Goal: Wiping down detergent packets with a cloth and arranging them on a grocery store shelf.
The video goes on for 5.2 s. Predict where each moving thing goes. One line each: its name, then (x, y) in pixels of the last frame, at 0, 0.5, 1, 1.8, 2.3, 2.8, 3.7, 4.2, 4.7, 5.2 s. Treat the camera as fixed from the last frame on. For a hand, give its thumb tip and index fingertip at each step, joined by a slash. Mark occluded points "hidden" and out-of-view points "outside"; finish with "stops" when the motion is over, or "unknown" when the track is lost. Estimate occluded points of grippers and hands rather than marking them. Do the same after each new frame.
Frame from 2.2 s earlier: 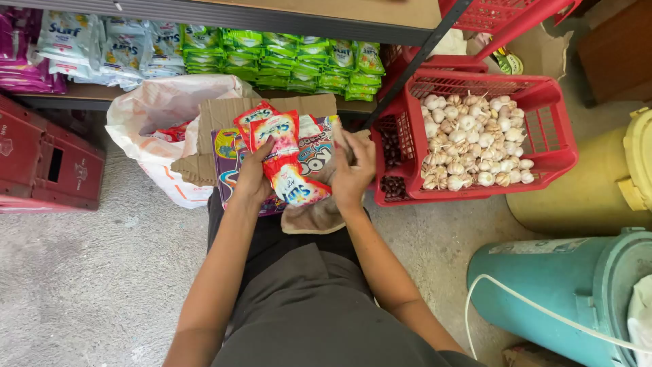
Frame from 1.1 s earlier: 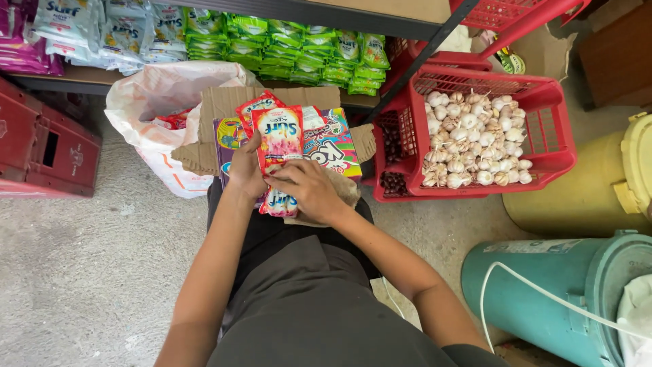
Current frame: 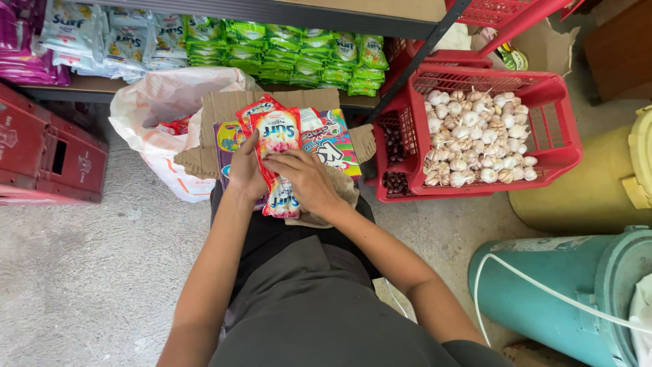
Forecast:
strip of red Surf detergent sachets: (276, 146) (280, 149) (285, 143) (291, 135) (261, 111) (266, 114) (267, 120) stops
beige cloth: (337, 194) (327, 197) (324, 195) (324, 194) (321, 193) (320, 192) (335, 188) stops
left hand: (254, 131)/(280, 129) (288, 156)/(280, 154) (272, 138)/(276, 122) (284, 147)/(288, 130) (221, 114)/(257, 98) (271, 126)/(270, 116) (250, 133)/(266, 126) (258, 139)/(265, 134) (255, 141)/(259, 136) (255, 143)/(261, 137)
right hand: (290, 166)/(263, 162) (332, 137)/(327, 121) (334, 141)/(327, 123) (333, 140)/(334, 126) (330, 139)/(332, 125) (333, 138)/(332, 124) (292, 157)/(264, 143) (285, 170)/(262, 148) (297, 173)/(268, 151) (284, 171)/(266, 146)

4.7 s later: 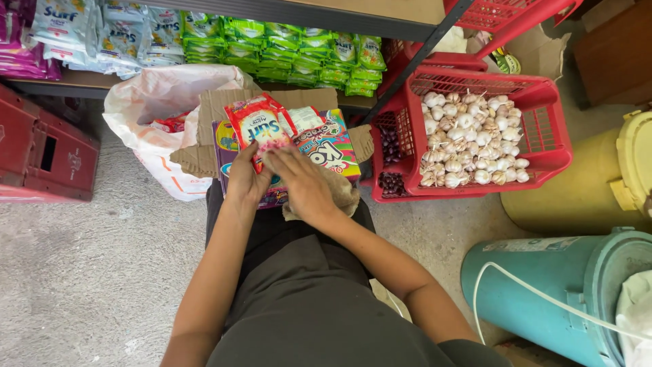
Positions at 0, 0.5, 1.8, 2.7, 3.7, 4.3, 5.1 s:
strip of red Surf detergent sachets: (263, 126) (261, 125) (284, 150) (292, 179) (285, 170) (282, 171) (282, 157)
beige cloth: (336, 194) (336, 195) (328, 221) (339, 234) (326, 222) (328, 202) (331, 208)
left hand: (253, 145)/(257, 139) (253, 147)/(259, 141) (314, 230)/(285, 142) (273, 177)/(300, 166) (254, 177)/(271, 150) (250, 171)/(272, 149) (272, 176)/(289, 168)
right hand: (296, 177)/(266, 155) (282, 175)/(264, 150) (327, 162)/(327, 164) (355, 162)/(351, 161) (322, 159)/(309, 139) (337, 158)/(320, 131) (354, 146)/(370, 141)

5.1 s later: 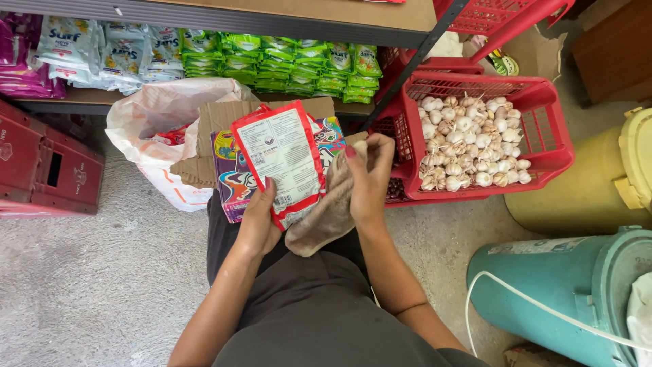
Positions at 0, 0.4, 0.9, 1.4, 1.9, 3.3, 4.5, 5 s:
strip of red Surf detergent sachets: (279, 160) (271, 148) (253, 150) (247, 153) (254, 151) (256, 140) (253, 165) (291, 179)
beige cloth: (328, 209) (335, 194) (322, 210) (317, 214) (319, 215) (334, 199) (316, 221) (341, 206)
left hand: (269, 179)/(287, 172) (248, 159)/(288, 156) (280, 186)/(270, 165) (270, 176)/(263, 163) (294, 187)/(272, 165) (248, 161)/(266, 152) (196, 164)/(233, 152) (270, 183)/(291, 172)
right hand: (349, 147)/(365, 142) (282, 216)/(274, 210) (302, 186)/(296, 181) (311, 166)/(310, 157) (309, 181)/(307, 175) (272, 211)/(260, 194) (306, 213)/(314, 207) (363, 152)/(356, 141)

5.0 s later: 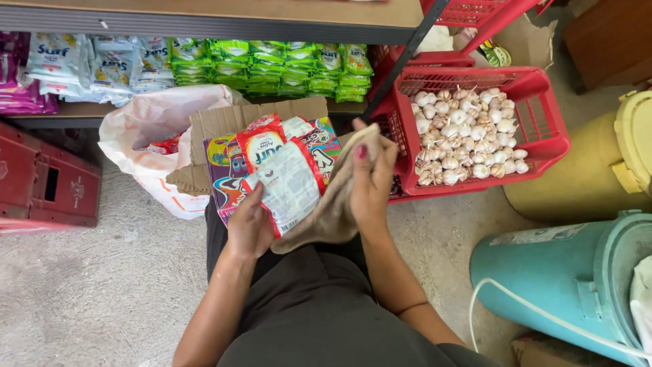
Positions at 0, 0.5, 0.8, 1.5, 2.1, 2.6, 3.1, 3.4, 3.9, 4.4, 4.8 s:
strip of red Surf detergent sachets: (282, 178) (274, 173) (268, 162) (280, 177) (266, 206) (277, 172) (273, 163) (272, 161) (274, 162) (281, 208) (275, 171)
beige cloth: (332, 204) (310, 201) (325, 185) (331, 197) (336, 244) (336, 209) (340, 206) (339, 205) (334, 214) (342, 190) (336, 206)
left hand: (260, 184)/(282, 171) (237, 172)/(283, 163) (244, 173)/(274, 162) (238, 173)/(273, 160) (163, 203)/(236, 173) (273, 187)/(276, 166) (237, 166)/(270, 158) (246, 168)/(269, 160) (244, 166)/(269, 159) (236, 211)/(276, 195) (225, 137)/(270, 132)
right hand: (351, 148)/(343, 136) (299, 174)/(290, 161) (288, 209)/(276, 190) (333, 160)/(324, 156) (330, 256)/(341, 242) (350, 161)/(361, 154) (281, 205)/(271, 191) (282, 200)/(271, 189) (284, 210)/(271, 203) (345, 169)/(339, 157) (357, 156)/(360, 143)

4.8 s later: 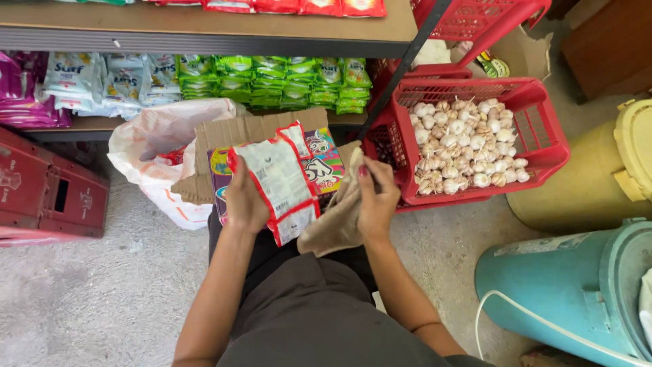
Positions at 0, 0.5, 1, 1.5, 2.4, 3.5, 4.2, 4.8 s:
strip of red Surf detergent sachets: (278, 181) (269, 175) (272, 173) (271, 174) (270, 178) (265, 170) stops
beige cloth: (337, 216) (334, 217) (329, 219) (324, 219) (321, 222) (308, 209) (332, 221) (304, 221)
left hand: (231, 149)/(274, 145) (231, 166)/(275, 156) (229, 160)/(277, 152) (224, 156)/(269, 147) (240, 175)/(266, 164) (269, 191)/(270, 171) (257, 186)/(270, 183) (256, 179)/(273, 176)
right hand: (357, 168)/(360, 155) (289, 197)/(279, 181) (288, 222)/(272, 212) (294, 219)/(278, 210) (305, 193)/(289, 179) (302, 189)/(301, 165) (275, 207)/(271, 196) (292, 218)/(282, 199)

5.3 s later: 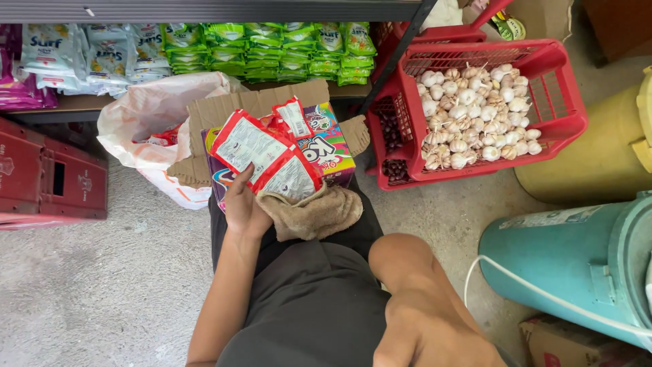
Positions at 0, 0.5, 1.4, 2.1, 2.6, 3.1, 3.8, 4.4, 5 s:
strip of red Surf detergent sachets: (267, 155) (269, 151) (265, 154) (263, 149) (265, 152) (266, 141) (276, 160) (265, 152) (256, 142)
beige cloth: (311, 213) (311, 213) (311, 213) (311, 213) (326, 208) (325, 203) (319, 205) (337, 192) (328, 191)
left hand: (249, 166)/(267, 155) (251, 163)/(269, 152) (248, 157)/(267, 149) (251, 166)/(260, 153) (240, 157)/(262, 149) (237, 163)/(259, 162) (217, 159)/(266, 139) (251, 145)/(279, 136) (256, 149)/(277, 144)
right hand: (452, 342)/(423, 353) (425, 314)/(415, 324) (454, 289)/(448, 297) (366, 278)/(359, 283) (270, 236)/(258, 209) (264, 190)/(247, 179) (329, 144)/(316, 126) (303, 161)/(290, 148) (288, 196)/(271, 182)

